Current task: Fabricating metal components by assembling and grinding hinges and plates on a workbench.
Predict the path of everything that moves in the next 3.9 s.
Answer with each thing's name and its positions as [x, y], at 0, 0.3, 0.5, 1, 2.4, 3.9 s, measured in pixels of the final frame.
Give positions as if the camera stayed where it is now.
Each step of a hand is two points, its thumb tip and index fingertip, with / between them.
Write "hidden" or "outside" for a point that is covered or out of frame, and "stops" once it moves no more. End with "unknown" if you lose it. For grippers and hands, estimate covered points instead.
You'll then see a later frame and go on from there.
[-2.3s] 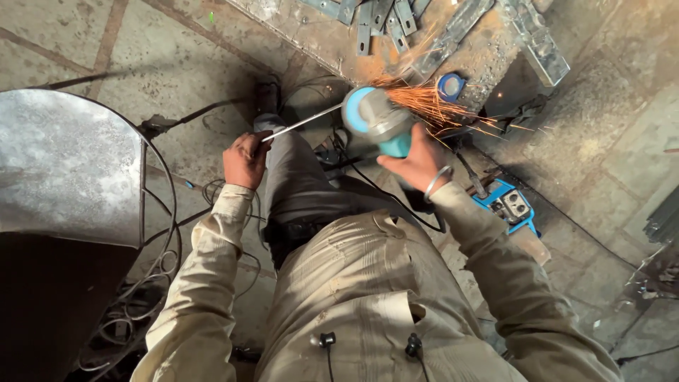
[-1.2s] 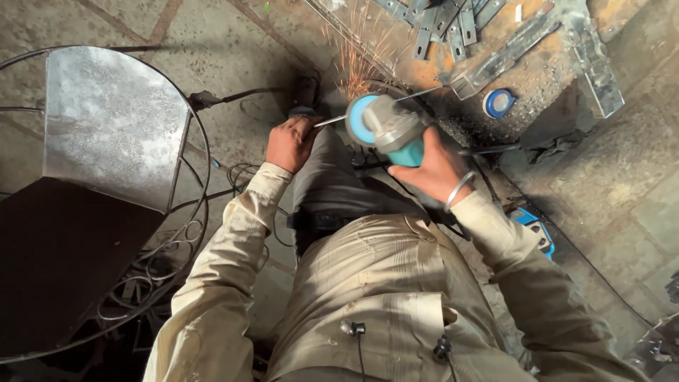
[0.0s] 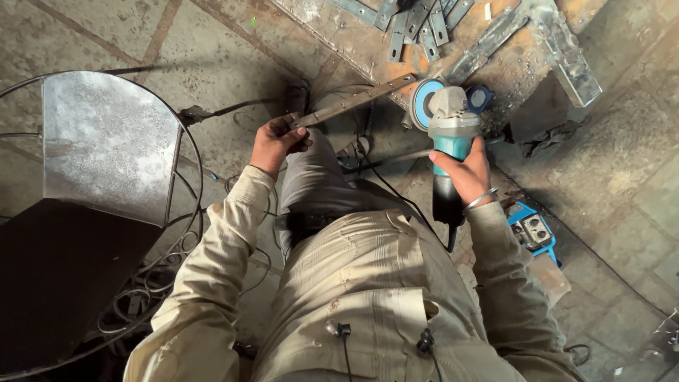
teal angle grinder: [452, 142] [450, 141] [446, 141] [417, 127] [389, 142] [399, 141]
long metal strip with holes: [354, 101] [347, 95] [352, 98] [353, 104] [319, 131] [336, 118]
left hand: [300, 126]/[300, 117] [295, 113]/[298, 127] [304, 127]/[303, 124] [307, 130]/[304, 121] [315, 135]/[309, 130] [299, 137]/[300, 128]
right hand: [435, 153]/[455, 135] [432, 152]/[451, 131] [428, 153]/[449, 129] [405, 145]/[420, 116] [380, 169]/[390, 121] [391, 165]/[420, 129]

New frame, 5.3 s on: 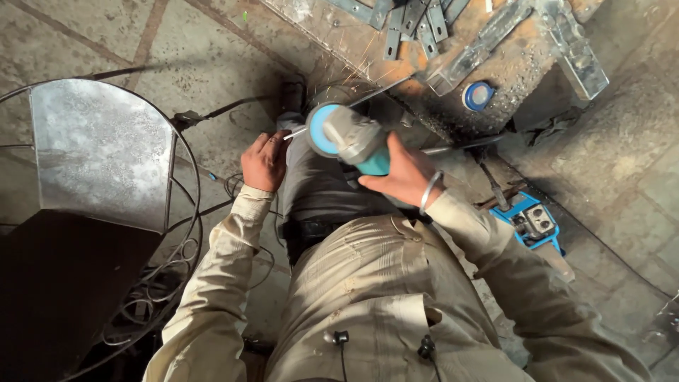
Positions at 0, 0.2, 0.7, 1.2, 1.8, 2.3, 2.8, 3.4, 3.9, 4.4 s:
teal angle grinder: [366, 152] [372, 148] [444, 127] [507, 157] [537, 168] [544, 195] [512, 238] [476, 248] [471, 255] [470, 253]
long metal strip with holes: [353, 103] [358, 100] [342, 99] [359, 72] [398, 43] [429, 36] [429, 42] [522, 26] [497, 40] [493, 27]
left hand: [289, 140]/[287, 131] [287, 140]/[286, 130] [283, 124]/[281, 126] [292, 74]/[298, 78] [345, 64]/[340, 64] [393, 66]/[390, 52] [399, 58]/[398, 47] [500, 26]/[507, 8] [488, 18]/[489, 17] [489, 8]/[493, 4]
right hand: [365, 178]/[394, 134] [370, 177]/[394, 139] [426, 144]/[456, 123] [490, 164]/[504, 146] [526, 175]/[525, 159] [545, 211]/[530, 184] [512, 252]/[502, 227] [478, 256]/[466, 235] [472, 261]/[457, 240] [470, 258]/[453, 236]

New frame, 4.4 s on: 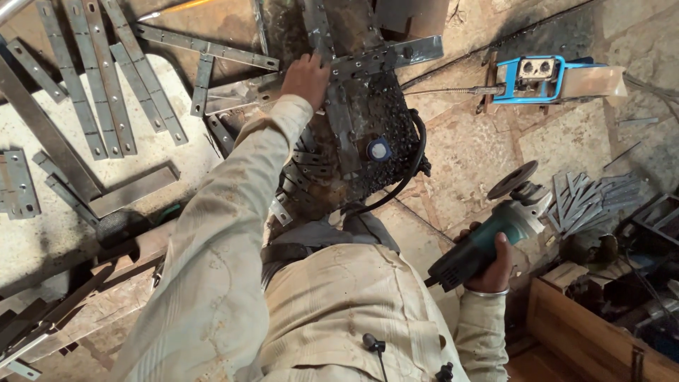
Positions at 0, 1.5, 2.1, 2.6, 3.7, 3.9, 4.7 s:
teal angle grinder: [501, 228] [489, 227] [486, 215] [502, 203] [483, 100] [483, 103] [524, 126]
long metal strip with holes: [342, 71] [335, 78] [316, 79] [304, 81] [296, 98] [296, 98] [311, 80]
left hand: [324, 80]/[323, 73] [323, 86]/[317, 78] [354, 108]/[349, 75] [352, 109]/[340, 72] [353, 189]/[344, 184] [354, 184]/[344, 179] [318, 85]/[314, 75]
right hand: [502, 236]/[478, 225] [490, 235]/[473, 225] [489, 221]/[468, 211] [506, 208]/[481, 202] [501, 94]/[471, 103] [499, 95]/[470, 104] [535, 127]/[508, 123]

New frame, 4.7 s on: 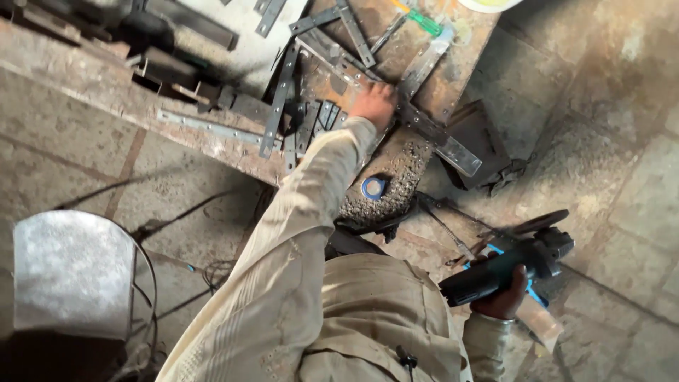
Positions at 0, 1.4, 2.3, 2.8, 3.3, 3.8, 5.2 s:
teal angle grinder: [515, 263] [487, 276] [488, 272] [483, 267] [483, 270] [484, 270] [484, 245]
long metal strip with holes: [390, 100] [395, 85] [395, 89] [382, 92] [385, 93] [382, 91] [370, 122]
left hand: [391, 108]/[393, 99] [385, 84]/[385, 83] [385, 82]/[391, 69] [344, 76]/[345, 61] [346, 75]/[350, 63] [348, 78]/[347, 65] [342, 139]/[340, 132]
right hand: [524, 269]/[504, 252] [497, 282]/[481, 265] [498, 278]/[482, 262] [501, 274]/[484, 257] [495, 278]/[480, 261] [493, 275]/[477, 260] [493, 248]/[475, 234]

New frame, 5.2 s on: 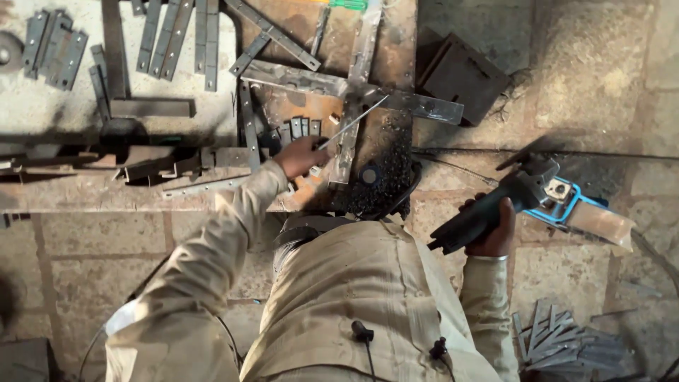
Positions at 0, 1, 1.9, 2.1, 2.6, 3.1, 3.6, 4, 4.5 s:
teal angle grinder: [501, 202] [375, 168] [339, 184] [343, 181] [349, 176] [361, 169] [357, 170] [387, 146] [397, 145]
long metal strip with holes: [350, 124] [319, 165] [325, 153] [327, 150] [296, 181] [305, 174] [303, 177] [315, 167] [324, 163]
left hand: [329, 149]/[327, 143] [289, 192]/[285, 187] [287, 196]/[282, 191] [286, 196]/[283, 188] [285, 196]/[284, 187] [284, 197]/[284, 187] [285, 199]/[285, 188] [287, 199]/[286, 189] [291, 198]/[289, 191]
right hand: [511, 201]/[489, 194] [371, 183]/[367, 159] [337, 208]/[343, 175] [342, 204]/[346, 170] [348, 196]/[355, 160] [360, 188]/[372, 157] [359, 191]/[372, 158] [377, 164]/[390, 142] [385, 166]/[401, 140]

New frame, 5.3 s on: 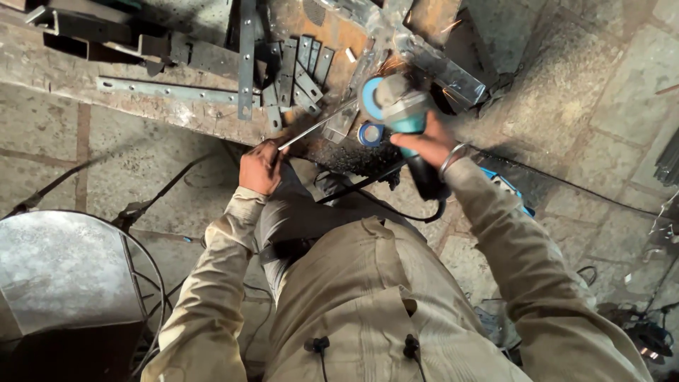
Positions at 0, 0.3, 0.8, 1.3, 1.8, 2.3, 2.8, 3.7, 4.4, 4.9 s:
teal angle grinder: [408, 123] [425, 120] [433, 118] [428, 120] [423, 117] [356, 153] [351, 151] [458, 124] [459, 166] [459, 161]
long metal strip with holes: [329, 119] [335, 116] [333, 114] [330, 118] [326, 120] [335, 112] [334, 113] [321, 89] outside outside
left hand: [285, 151]/[281, 144] [285, 150]/[281, 144] [282, 150]/[275, 147] [277, 152]/[272, 146] [277, 151]/[275, 142] [279, 152]/[277, 142] [279, 157]/[274, 148] [269, 95]/[276, 105] outside outside
right hand: [396, 138]/[414, 115] [407, 132]/[417, 111] [416, 130]/[430, 112] [413, 129]/[422, 112] [408, 129]/[423, 110] [351, 178]/[366, 136] [349, 179]/[363, 135] [445, 131]/[455, 114] [459, 160]/[458, 159] [459, 157]/[456, 158]

